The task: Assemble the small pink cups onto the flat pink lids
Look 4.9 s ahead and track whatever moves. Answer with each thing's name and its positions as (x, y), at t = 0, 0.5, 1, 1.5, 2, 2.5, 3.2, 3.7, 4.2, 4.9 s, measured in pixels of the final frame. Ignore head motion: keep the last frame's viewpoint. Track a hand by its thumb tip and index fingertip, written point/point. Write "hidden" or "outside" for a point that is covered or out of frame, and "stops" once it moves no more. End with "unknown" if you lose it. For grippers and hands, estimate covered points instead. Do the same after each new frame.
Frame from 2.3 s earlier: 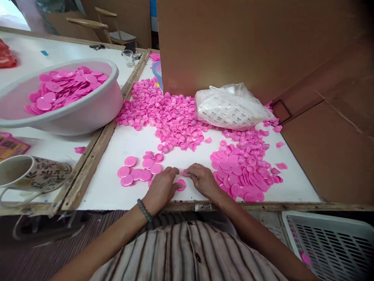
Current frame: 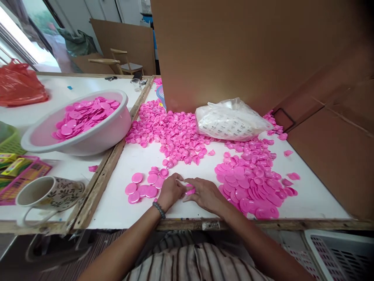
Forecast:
flat pink lid: (190, 190) (188, 191) (170, 187) (170, 187) (170, 187) (170, 187) (170, 187) hidden hidden hidden
flat pink lid: hidden hidden hidden (201, 176) (193, 181) (192, 182) (191, 184) (191, 185) (190, 186) (186, 189)
small pink cup: hidden hidden (186, 162) (186, 162) (184, 165) (187, 178) (189, 183) hidden hidden hidden
left hand: (191, 186)/(184, 182) (185, 187)/(183, 184) (168, 168)/(164, 164) (175, 170)/(175, 167) (166, 178)/(166, 174) (191, 186)/(191, 175) (190, 186)/(191, 175) (190, 184)/(186, 181) (189, 183)/(184, 181) (182, 187)/(180, 182)
right hand: (186, 196)/(186, 185) (187, 194)/(183, 188) (207, 177)/(204, 181) (205, 171)/(200, 168) (186, 168)/(188, 171) (199, 179)/(196, 184) (197, 184)/(193, 186) (192, 189)/(188, 183) (189, 188)/(194, 188) (188, 190)/(189, 190)

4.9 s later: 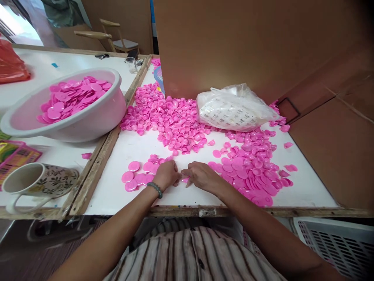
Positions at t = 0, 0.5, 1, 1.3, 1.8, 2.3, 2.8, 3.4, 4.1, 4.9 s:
flat pink lid: hidden hidden (212, 166) (211, 168) (210, 167) (201, 175) (198, 172) (196, 174) (189, 174) (164, 175)
small pink cup: hidden hidden (208, 156) (214, 163) (212, 164) hidden hidden hidden hidden hidden
left hand: (180, 177)/(178, 173) (174, 178)/(172, 178) (188, 176)/(189, 176) (208, 171)/(209, 163) (205, 171)/(208, 165) (201, 168)/(197, 166) (201, 171)/(193, 167) (197, 176)/(191, 169) (190, 176)/(193, 167) (189, 180)/(189, 177)
right hand: (186, 180)/(188, 180) (180, 165)/(178, 162) (207, 158)/(205, 161) (216, 167)/(211, 169) (216, 172)/(209, 169) (206, 168)/(200, 164) (197, 175)/(199, 174) (196, 180)/(196, 179) (211, 161)/(209, 154) (198, 156)/(196, 160)

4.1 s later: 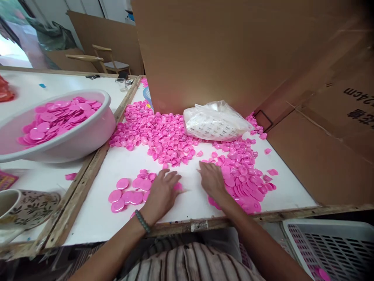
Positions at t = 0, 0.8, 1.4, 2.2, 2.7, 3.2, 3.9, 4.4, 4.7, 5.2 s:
flat pink lid: (178, 187) (153, 190) (153, 190) (153, 190) (153, 190) (153, 190) (153, 190) hidden hidden hidden
flat pink lid: hidden (180, 187) (181, 185) (180, 188) (186, 187) (187, 185) (187, 192) (166, 192) (152, 190) hidden
small pink cup: hidden (180, 170) (187, 177) (180, 184) hidden hidden hidden hidden hidden hidden
left hand: (179, 188)/(182, 179) (179, 193)/(179, 189) (179, 188)/(179, 178) (180, 188)/(180, 179) (185, 184)/(181, 181) (187, 181)/(180, 181) (190, 188)/(180, 185) (169, 204)/(164, 188) (148, 207)/(133, 186) (170, 182)/(161, 167)
right hand: (199, 171)/(197, 164) (186, 167)/(185, 171) (189, 178)/(188, 183) (185, 184)/(182, 187) (187, 189)/(183, 185) (187, 187)/(186, 183) (188, 195)/(185, 191) (173, 194)/(169, 191) (150, 197)/(146, 185) (190, 183)/(186, 182)

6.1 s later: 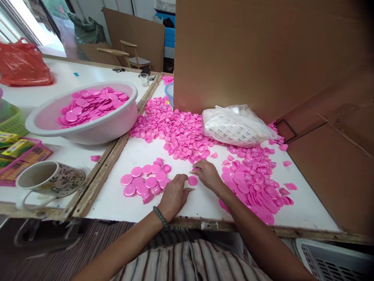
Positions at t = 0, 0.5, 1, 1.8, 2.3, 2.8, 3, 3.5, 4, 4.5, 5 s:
flat pink lid: (193, 180) (192, 182) (192, 181) (195, 186) (197, 184) (201, 188) (202, 186) (200, 187) (149, 165) hidden hidden
small pink cup: (195, 169) (201, 176) (193, 177) hidden hidden hidden hidden hidden hidden hidden hidden
left hand: (190, 188)/(189, 182) (192, 184)/(193, 177) (193, 184)/(192, 172) (194, 183)/(193, 179) (195, 183)/(190, 180) (201, 184)/(193, 181) (200, 187)/(193, 182) (199, 186)/(192, 180) (152, 164)/(146, 164) (187, 175)/(184, 172) (193, 175)/(193, 170)
right hand: (192, 169)/(192, 171) (203, 176)/(200, 177) (198, 179)/(195, 182) (198, 178)/(194, 177) (195, 188)/(191, 181) (199, 191)/(195, 182) (197, 194)/(197, 185) (195, 196)/(195, 189) (211, 183)/(209, 178) (220, 173)/(213, 172) (215, 160)/(216, 164)

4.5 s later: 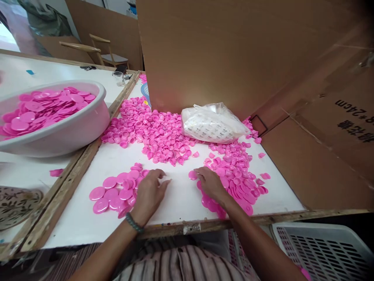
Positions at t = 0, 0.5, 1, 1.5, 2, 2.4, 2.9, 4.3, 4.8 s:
flat pink lid: hidden hidden hidden (164, 182) (185, 174) (182, 178) (180, 179) (182, 177) (180, 186)
small pink cup: (196, 155) (197, 158) (192, 177) (191, 180) (194, 180) (194, 180) (181, 176) hidden hidden
left hand: (168, 179)/(165, 176) (175, 178)/(175, 173) (170, 178)/(170, 171) (162, 183)/(164, 180) (186, 175)/(181, 169) (181, 182)/(182, 179) (180, 181)/(178, 170) (183, 181)/(180, 174) (182, 182)/(174, 179)
right hand: (202, 173)/(196, 172) (198, 159)/(199, 163) (195, 178)/(197, 185) (193, 181)/(194, 187) (197, 182)/(197, 188) (197, 180)/(197, 186) (187, 176)/(185, 182) (186, 174)/(184, 174) (181, 188)/(177, 182)

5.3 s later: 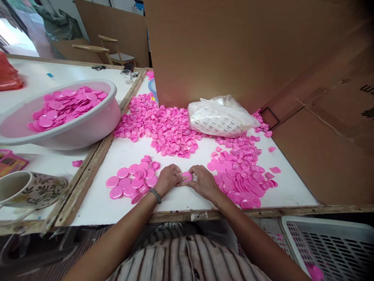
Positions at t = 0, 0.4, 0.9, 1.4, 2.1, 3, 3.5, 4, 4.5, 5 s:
flat pink lid: (187, 176) (187, 181) (175, 174) (171, 171) (165, 167) stops
flat pink lid: hidden hidden (205, 178) (190, 174) (188, 174) (189, 171) (192, 179) (191, 178) (194, 182) (194, 182)
small pink cup: hidden hidden hidden (186, 155) (189, 171) (189, 169) hidden hidden hidden hidden
left hand: (190, 178)/(181, 173) (184, 178)/(181, 172) (173, 172)/(172, 170) (169, 169)/(169, 170) (188, 177)/(188, 170) (188, 176)/(188, 169) (191, 177)/(188, 177) (191, 177)/(186, 176) stops
right hand: (185, 181)/(188, 174) (185, 182)/(184, 180) (207, 180)/(205, 181) (189, 157)/(189, 159) (195, 173)/(192, 177) (198, 172)/(192, 175) (195, 173)/(190, 169) (194, 176)/(196, 181) (194, 185)/(191, 179) (192, 184)/(188, 179)

